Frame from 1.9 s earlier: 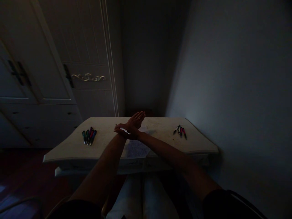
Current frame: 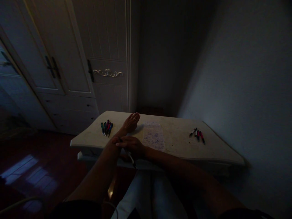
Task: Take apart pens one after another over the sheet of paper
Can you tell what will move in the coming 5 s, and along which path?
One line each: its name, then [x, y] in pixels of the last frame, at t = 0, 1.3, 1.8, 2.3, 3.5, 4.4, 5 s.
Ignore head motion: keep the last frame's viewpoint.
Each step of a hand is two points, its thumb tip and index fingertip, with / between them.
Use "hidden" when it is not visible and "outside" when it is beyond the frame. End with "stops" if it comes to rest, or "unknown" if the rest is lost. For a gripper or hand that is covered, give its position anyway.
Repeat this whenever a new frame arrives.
white pen with black ends: [128, 153] [141, 168] [145, 169] [141, 172] [167, 145] [167, 120] [167, 122]
left hand: [135, 123]/[140, 116] [142, 127]/[143, 123] unknown
right hand: [117, 158]/[114, 147] [128, 168]/[125, 165] [133, 169]/[126, 163] [129, 168]/[124, 166] [156, 141]/[155, 141] [160, 116]/[159, 119] [161, 119]/[160, 122]

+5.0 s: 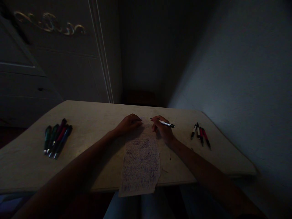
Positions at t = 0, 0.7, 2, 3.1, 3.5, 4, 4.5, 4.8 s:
right hand: [153, 118]/[152, 122] [152, 119]/[150, 124] [152, 124]/[150, 119] [153, 122]/[152, 116] [153, 121]/[152, 119] [154, 122]/[152, 119] stops

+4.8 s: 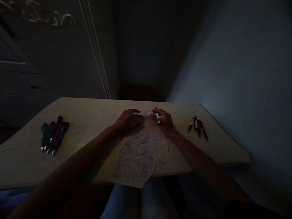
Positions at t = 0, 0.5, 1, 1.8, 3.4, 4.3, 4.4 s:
scribbled sheet of paper: [138, 150] [138, 148] [140, 145] [141, 144] [131, 145] [137, 142] [137, 142]
right hand: [152, 114]/[151, 111] [151, 117]/[149, 114] [150, 118]/[148, 115] [149, 119]/[148, 116] [149, 119]/[147, 115] [149, 118]/[150, 113] [150, 117]/[150, 112]

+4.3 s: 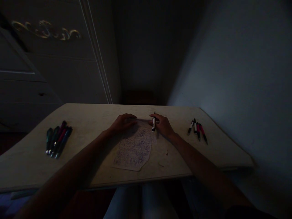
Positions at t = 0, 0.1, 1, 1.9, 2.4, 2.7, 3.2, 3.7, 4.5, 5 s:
scribbled sheet of paper: [136, 145] [137, 145] [141, 143] [141, 147] [142, 148] [140, 147] [140, 147] [140, 147] [139, 148] [136, 146]
left hand: [136, 122]/[137, 119] [135, 122]/[137, 120] [136, 121]/[136, 123] [136, 125]/[138, 125] [136, 125]/[138, 125] [136, 124]/[138, 121] [136, 124]/[137, 125] [138, 125]/[137, 125] [138, 125]/[138, 124] [134, 124]/[138, 123]
right hand: [149, 122]/[149, 117] [149, 121]/[149, 116] [152, 118]/[151, 115] [149, 122]/[149, 121] [148, 124]/[148, 123] [148, 123]/[148, 123] stops

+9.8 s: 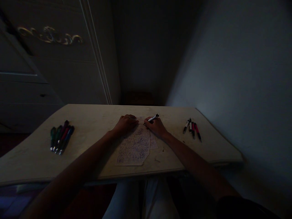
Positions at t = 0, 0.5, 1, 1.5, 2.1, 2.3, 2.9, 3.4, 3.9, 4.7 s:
white pen with black ends: [152, 119] [152, 119] [152, 118] [152, 118] [157, 114] [153, 117] [154, 123] [155, 127] [155, 126] [157, 124]
right hand: [146, 121]/[145, 124] [146, 121]/[145, 124] [146, 121]/[145, 124] [146, 121]/[146, 125] [150, 118]/[152, 109] [152, 113]/[150, 114] [157, 110]/[148, 126] [154, 112]/[149, 129] [155, 111]/[144, 125] [156, 111]/[143, 121]

